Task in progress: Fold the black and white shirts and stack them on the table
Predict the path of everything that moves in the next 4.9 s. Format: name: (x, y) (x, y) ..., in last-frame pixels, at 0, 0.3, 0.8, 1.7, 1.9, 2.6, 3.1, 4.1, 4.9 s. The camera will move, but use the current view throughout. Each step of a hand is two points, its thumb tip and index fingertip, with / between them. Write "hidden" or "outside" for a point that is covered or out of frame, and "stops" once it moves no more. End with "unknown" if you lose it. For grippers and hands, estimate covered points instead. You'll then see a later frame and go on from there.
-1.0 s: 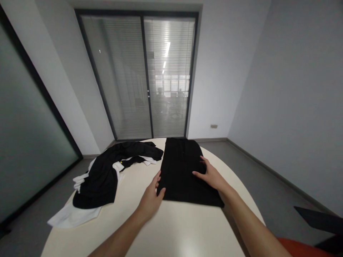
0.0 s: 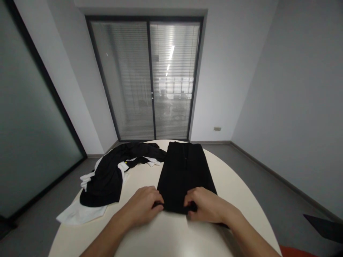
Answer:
black garment: (185, 177) (183, 192) (183, 192) (184, 192) (183, 188) (183, 187) (188, 204) (188, 196) (187, 197)
left hand: (160, 208)/(163, 209) outside/(153, 256) (161, 203)/(164, 193) (167, 167)/(170, 164) (168, 157)/(171, 154) (159, 182)/(155, 176) (160, 219)/(159, 207) (166, 160)/(167, 159) (166, 161)/(167, 155)
right hand: (193, 216)/(185, 211) outside (197, 210)/(197, 201) (198, 174)/(197, 171) (195, 161)/(193, 157) (201, 173)/(208, 170) (209, 195)/(212, 186) (204, 161)/(205, 156) (204, 162)/(203, 159)

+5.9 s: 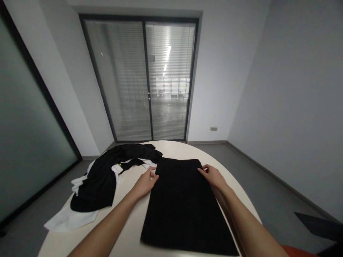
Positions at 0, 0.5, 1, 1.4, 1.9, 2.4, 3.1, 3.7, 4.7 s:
black garment: (183, 201) (182, 202) (182, 204) (182, 205) (181, 205) (180, 204) (181, 199) (183, 196) (183, 194)
left hand: (157, 176)/(156, 169) (141, 243)/(152, 205) (145, 246)/(149, 236) (144, 250)/(148, 241) (147, 224)/(154, 214) (158, 220)/(164, 206) (168, 177)/(168, 174) (158, 170)/(159, 165) (164, 166)/(165, 163)
right hand: (198, 169)/(202, 173) (211, 209)/(215, 206) (233, 253)/(235, 238) (232, 244)/(227, 235) (211, 228)/(207, 220) (190, 217)/(184, 200) (186, 173)/(185, 167) (194, 165)/(193, 162) (199, 164)/(202, 164)

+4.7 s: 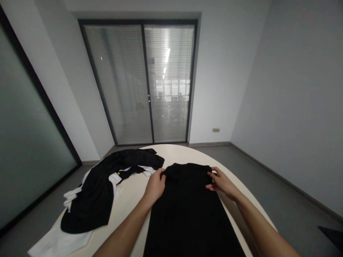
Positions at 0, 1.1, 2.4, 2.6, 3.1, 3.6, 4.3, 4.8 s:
black garment: (189, 208) (185, 194) (187, 210) (187, 211) (187, 212) (186, 209) stops
left hand: (166, 175)/(168, 172) (162, 162)/(160, 160) (156, 212)/(160, 202) (153, 225)/(159, 215) (159, 214)/(162, 206) (155, 192)/(156, 182) (154, 193)/(155, 180) (153, 189)/(154, 181)
right hand: (205, 172)/(208, 171) (211, 164)/(208, 161) (226, 202)/(223, 199) (230, 215)/(225, 210) (213, 189)/(211, 191) (218, 194)/(206, 180) (208, 193)/(200, 182) (206, 189)/(203, 182)

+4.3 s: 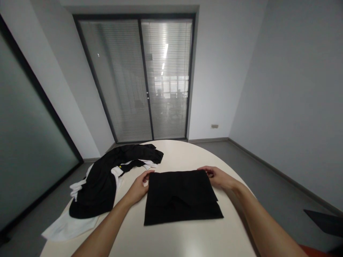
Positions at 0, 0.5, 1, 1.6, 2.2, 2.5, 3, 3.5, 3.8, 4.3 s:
left hand: (154, 183)/(154, 172) (153, 179)/(154, 172) (154, 181)/(154, 173) (151, 175)/(151, 170) stops
right hand: (203, 181)/(197, 173) (202, 178)/(199, 172) (201, 174)/(198, 171) (199, 169)/(190, 167) (183, 185)/(175, 190) (176, 203)/(171, 200) (189, 204)/(184, 197) (190, 198)/(184, 191) (193, 197)/(189, 192) (195, 208)/(191, 206)

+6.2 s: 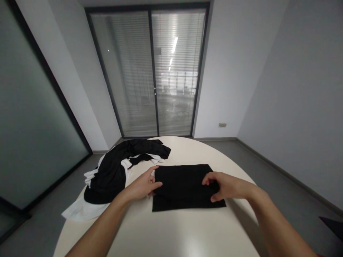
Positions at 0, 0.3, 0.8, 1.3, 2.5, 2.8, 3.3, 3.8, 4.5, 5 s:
left hand: (163, 182)/(159, 167) (161, 178)/(161, 176) (161, 183)/(162, 176) (160, 181)/(160, 177) (163, 200)/(170, 177) (162, 198)/(171, 175) (162, 196)/(171, 176) (171, 208)/(180, 186) (173, 198)/(180, 191) (175, 189)/(179, 182)
right hand: (215, 199)/(205, 186) (214, 189)/(209, 188) (208, 178)/(205, 178) (215, 192)/(204, 189) (199, 217)/(185, 175) (206, 174)/(202, 166) (208, 171)/(202, 166) (209, 174)/(202, 166) (213, 175)/(204, 168) (209, 168)/(203, 164)

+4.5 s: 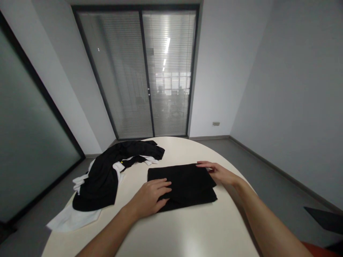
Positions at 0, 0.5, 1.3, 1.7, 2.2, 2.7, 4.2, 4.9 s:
black garment: (180, 186) (180, 186) (180, 186) (181, 187) (178, 187) (178, 187) (185, 189) (191, 185)
left hand: (166, 199)/(173, 192) (167, 189)/(172, 182) (163, 190)/(168, 183) (164, 199)/(167, 175) (164, 203)/(166, 176) (160, 189)/(163, 174) (161, 186)/(155, 191) (169, 196)/(170, 191)
right hand: (205, 174)/(197, 167) (201, 166)/(196, 163) (204, 163)/(198, 162) (206, 180)/(199, 168) (178, 195)/(174, 173) (196, 217)/(181, 178) (200, 160)/(204, 157) (199, 164)/(203, 167)

